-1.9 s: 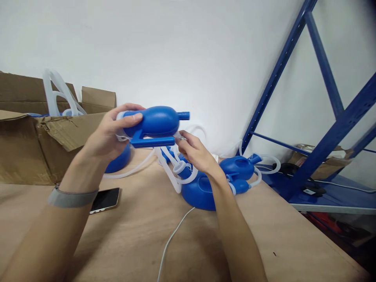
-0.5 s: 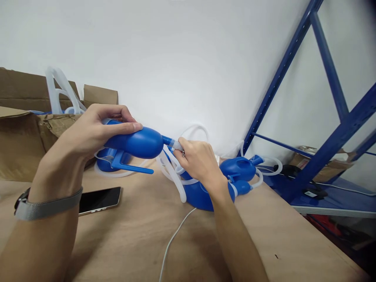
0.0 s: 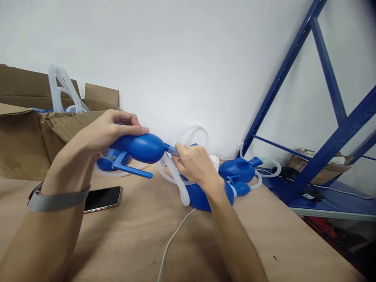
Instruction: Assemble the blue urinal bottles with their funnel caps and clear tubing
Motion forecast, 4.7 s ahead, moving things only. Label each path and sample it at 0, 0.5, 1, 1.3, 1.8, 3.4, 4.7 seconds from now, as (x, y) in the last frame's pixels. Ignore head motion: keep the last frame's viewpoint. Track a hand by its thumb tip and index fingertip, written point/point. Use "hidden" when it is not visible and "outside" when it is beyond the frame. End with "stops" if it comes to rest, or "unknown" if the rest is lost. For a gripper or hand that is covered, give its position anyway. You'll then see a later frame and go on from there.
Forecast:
blue funnel cap with handle: (141, 148) (143, 150) (151, 143) (138, 134) (141, 131) (140, 135) (140, 139)
clear corrugated tube: (180, 186) (179, 188) (174, 190) (174, 176) (177, 174) (178, 176) (176, 182)
left hand: (152, 130)/(137, 134) (154, 132)/(142, 137) (157, 124)/(145, 129) (141, 113)/(130, 117) (140, 111)/(131, 115) (141, 114)/(133, 117) (142, 121)/(136, 126)
right hand: (176, 153)/(177, 156) (172, 155)/(174, 156) (178, 145)/(179, 148) (172, 152)/(180, 158) (171, 134)/(169, 125) (169, 139)/(161, 140) (164, 142)/(163, 154)

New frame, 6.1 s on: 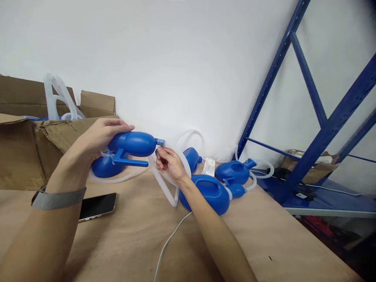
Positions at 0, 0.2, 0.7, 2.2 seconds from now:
blue funnel cap with handle: (135, 144) (133, 145) (137, 147) (208, 149)
left hand: (140, 129)/(130, 133) (140, 130)/(129, 132) (140, 127)/(136, 135) (168, 181)/(179, 166)
right hand: (157, 147)/(159, 159) (156, 148)/(159, 160) (159, 146)/(162, 159) (207, 147)/(202, 157)

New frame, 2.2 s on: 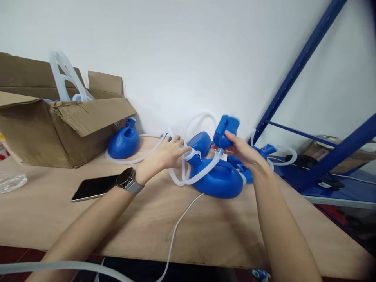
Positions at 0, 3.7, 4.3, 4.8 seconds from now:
blue funnel cap with handle: (226, 132) (244, 175) stops
clear corrugated tube: (184, 177) (257, 153) stops
blue urinal bottle: (123, 143) (188, 180) (190, 183) (192, 185)
clear tube with translucent cap: (135, 160) (135, 160) (140, 154) (159, 146)
left hand: (180, 164)/(191, 150) (131, 159)/(134, 152) (176, 158)/(173, 151) (154, 135)/(160, 146)
right hand: (225, 130)/(217, 141) (173, 155)/(178, 153) (179, 154)/(178, 149) (170, 171)/(175, 165)

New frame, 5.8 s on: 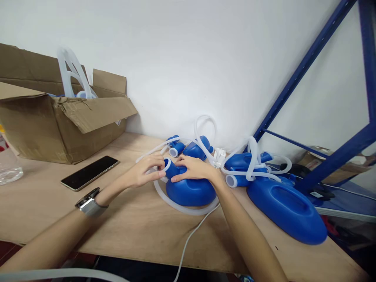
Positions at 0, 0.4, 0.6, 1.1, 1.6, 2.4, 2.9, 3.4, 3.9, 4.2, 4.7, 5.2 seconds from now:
blue urinal bottle: (190, 187) (190, 187) (190, 187) (190, 187) (200, 185) (193, 186) (194, 182) (204, 174) stops
blue funnel cap with handle: (175, 145) (175, 145) (175, 145) (175, 145) (175, 145) (175, 145) (175, 145) (171, 145) (163, 148) (159, 150) (165, 166) (164, 177)
clear corrugated tube: (182, 209) (182, 209) (182, 209) (182, 209) (182, 209) (182, 209) (182, 209) (187, 215) (183, 237) (212, 238) (196, 238) (191, 245)
clear tube with translucent cap: (153, 150) (153, 150) (153, 150) (153, 150) (146, 147) (121, 164) stops
white plastic ring: (166, 164) (166, 166) (167, 165) hidden hidden hidden hidden hidden (144, 174) stops
left hand: (167, 171)/(158, 176) (174, 170)/(160, 174) (172, 168)/(160, 174) (165, 160)/(155, 169) (140, 153)/(135, 159) (158, 163)/(163, 158) (157, 171)/(157, 162) (157, 166)/(160, 155) (167, 179)/(171, 172) (147, 150)/(146, 148) (155, 153)/(157, 157) (156, 159)/(155, 165)
right hand: (170, 181)/(171, 170) (170, 184)/(171, 172) (170, 185)/(172, 174) (171, 186)/(174, 176) (181, 180)/(180, 169) (172, 172)/(176, 166) (174, 165)/(178, 160) (175, 156)/(171, 150) unknown

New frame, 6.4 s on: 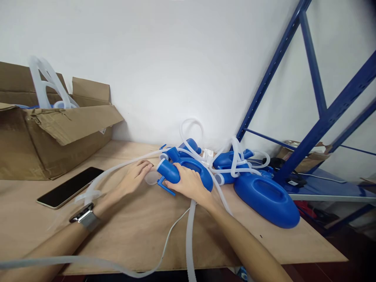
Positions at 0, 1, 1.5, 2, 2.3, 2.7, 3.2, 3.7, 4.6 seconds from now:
blue funnel cap with handle: (169, 172) (166, 171) (168, 164) (166, 164) (166, 163) (162, 166) (158, 163) (151, 163) (144, 166)
clear corrugated tube: (189, 239) (187, 238) (200, 233) (198, 237) (201, 235) (206, 236) (184, 234) (162, 234) (171, 241)
white plastic ring: (160, 163) (144, 190) stops
translucent round lid: (152, 178) (160, 181) (163, 182) (158, 180) stops
left hand: (150, 165)/(152, 169) (152, 164)/(154, 166) (161, 173)/(161, 180) (166, 185)/(160, 194) (166, 185)/(157, 196) (169, 191)/(157, 200) (170, 193)/(161, 201) (149, 160)/(147, 151) (143, 155)/(140, 154)
right hand: (164, 181)/(171, 164) (160, 186)/(169, 161) (177, 160)/(168, 159) (176, 160)/(164, 159) (175, 155)/(160, 159) (173, 157)/(155, 165) (170, 158)/(161, 155) (154, 168)/(157, 153) (155, 170)/(158, 190)

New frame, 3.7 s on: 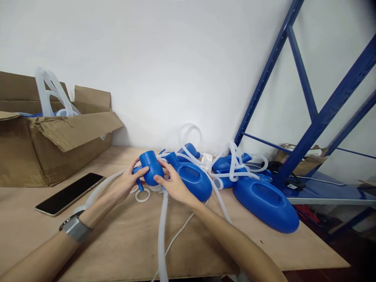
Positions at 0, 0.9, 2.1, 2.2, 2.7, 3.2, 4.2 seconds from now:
blue funnel cap with handle: (151, 168) (144, 172) (140, 161) (138, 160) (140, 165) (136, 179) (137, 170)
clear corrugated tube: (162, 241) (171, 248) (174, 241) (173, 243) (169, 238) (177, 240) (167, 238)
left hand: (149, 165)/(147, 157) (143, 161)/(140, 159) (140, 150)/(133, 151) (138, 148)/(130, 149) (140, 155)/(137, 153) (137, 162)/(128, 165) (131, 153)/(128, 158)
right hand: (154, 174)/(157, 158) (154, 176)/(158, 195) (145, 171)/(156, 190) (144, 172)/(153, 188) (155, 170)/(149, 165) (147, 178)/(142, 175) (155, 184)/(156, 165)

